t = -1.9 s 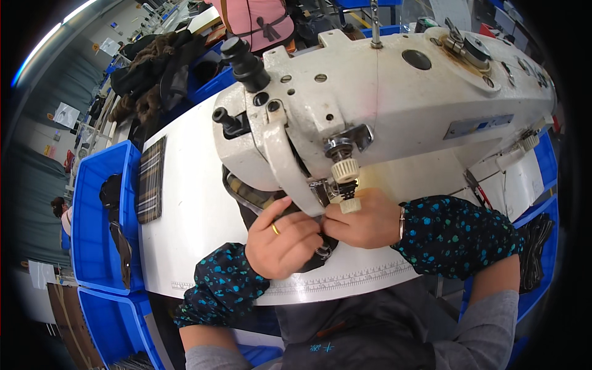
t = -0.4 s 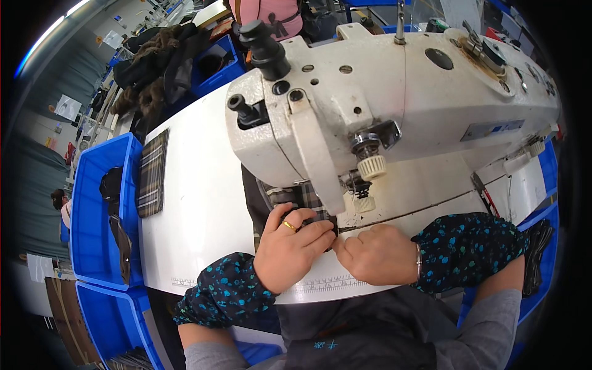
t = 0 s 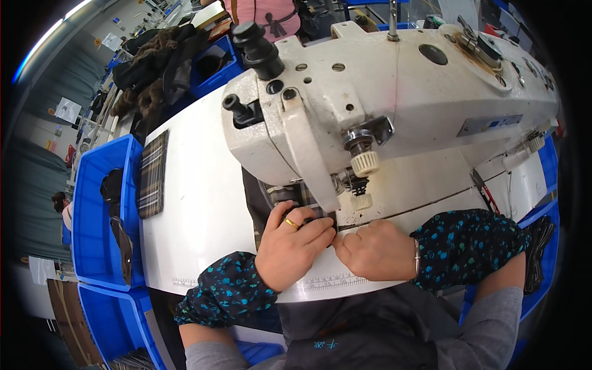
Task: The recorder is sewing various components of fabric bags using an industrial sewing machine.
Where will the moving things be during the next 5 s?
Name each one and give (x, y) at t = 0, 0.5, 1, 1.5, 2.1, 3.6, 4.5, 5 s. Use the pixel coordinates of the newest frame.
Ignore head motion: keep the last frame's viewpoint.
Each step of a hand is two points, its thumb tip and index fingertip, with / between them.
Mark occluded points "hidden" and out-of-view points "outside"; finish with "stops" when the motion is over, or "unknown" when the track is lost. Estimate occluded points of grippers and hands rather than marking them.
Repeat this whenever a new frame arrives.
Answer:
dark brown fabric pouch with plaid panel: (282, 197) (257, 186) (250, 189) (253, 189) (253, 193) (255, 208) (255, 213) (254, 214)
left hand: (319, 244)/(329, 230) (312, 210)/(325, 196) (307, 217)/(320, 201) (309, 217)/(324, 201) (306, 211)/(318, 195) (313, 220)/(318, 206) (312, 225)/(324, 206) (314, 217)/(324, 195)
right hand: (351, 252)/(352, 245) (347, 217)/(347, 212) (345, 222)/(347, 218) (344, 223)/(342, 218) (344, 216)/(335, 208) (341, 241)/(329, 223) (337, 244)/(334, 232) (340, 236)/(347, 231)

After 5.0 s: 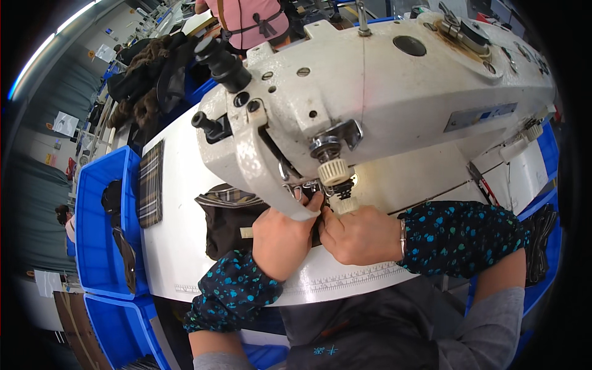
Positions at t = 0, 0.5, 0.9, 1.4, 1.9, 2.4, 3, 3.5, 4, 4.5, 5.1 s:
dark brown fabric pouch with plaid panel: (248, 219) (242, 218) (247, 220) (248, 215) (245, 217) (253, 222) (250, 213) (246, 206) (248, 208) (248, 205) (247, 201)
left hand: (307, 220)/(316, 197) (301, 220)/(312, 201) (313, 222)/(320, 199) (314, 211)/(316, 193) (302, 223)/(313, 208) (311, 232)/(319, 214) (315, 217)/(320, 203) (298, 214)/(315, 198) (302, 219)/(315, 202) (306, 210)/(314, 197) (304, 212)/(314, 193)
right hand: (335, 238)/(341, 232) (336, 237)/(342, 232) (336, 238)/(340, 230) (335, 232)/(336, 223) (338, 240)/(336, 228) (337, 252)/(335, 236) (338, 238)/(338, 229) (339, 233)/(337, 223) (340, 236)/(336, 223) (341, 239)/(332, 222) (341, 239)/(331, 222)

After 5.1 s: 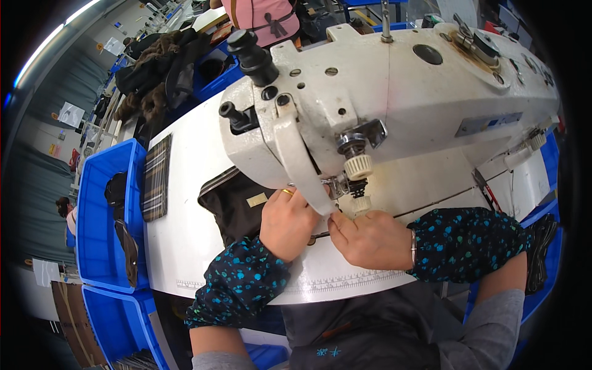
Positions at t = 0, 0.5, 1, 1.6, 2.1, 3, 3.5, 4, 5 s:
dark brown fabric pouch with plaid panel: (256, 198) (275, 204) (299, 257) (270, 222) (263, 226) (292, 238) (292, 237) (302, 242) (282, 223)
left hand: (312, 212)/(324, 193) (299, 228)/(315, 201) (307, 223)/(316, 195) (328, 241)/(327, 206) (328, 223)/(326, 194) (308, 295)/(315, 281) (315, 294)/(325, 282) (304, 256)/(295, 217) (329, 251)/(337, 225)
right hand: (348, 239)/(340, 222) (340, 240)/(341, 229) (337, 257)/(339, 250) (344, 274)/(341, 257) (348, 259)/(347, 240) (344, 299)/(348, 292) (347, 301)/(350, 291) (351, 304)/(343, 285) (350, 288)/(346, 267)

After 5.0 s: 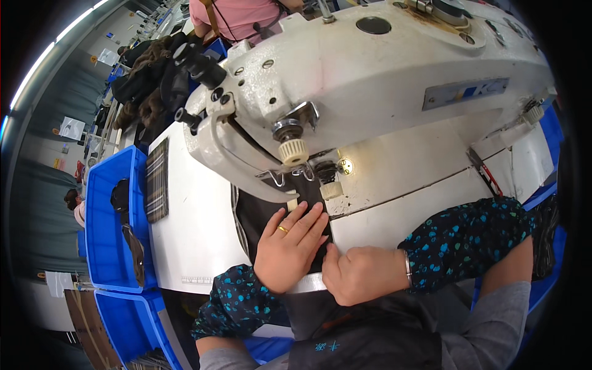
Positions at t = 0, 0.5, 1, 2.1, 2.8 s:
dark brown fabric pouch with plaid panel: (271, 215) (254, 191) (273, 194) (248, 185) (230, 179)
left hand: (321, 240)/(326, 214) (302, 214)/(312, 196) (298, 231)/(310, 215) (293, 197)/(304, 185) (277, 205)/(291, 189)
right hand: (343, 277)/(337, 256) (329, 227)/(333, 217) (335, 210)/(332, 204) (337, 214)/(343, 212) (330, 209)/(324, 200)

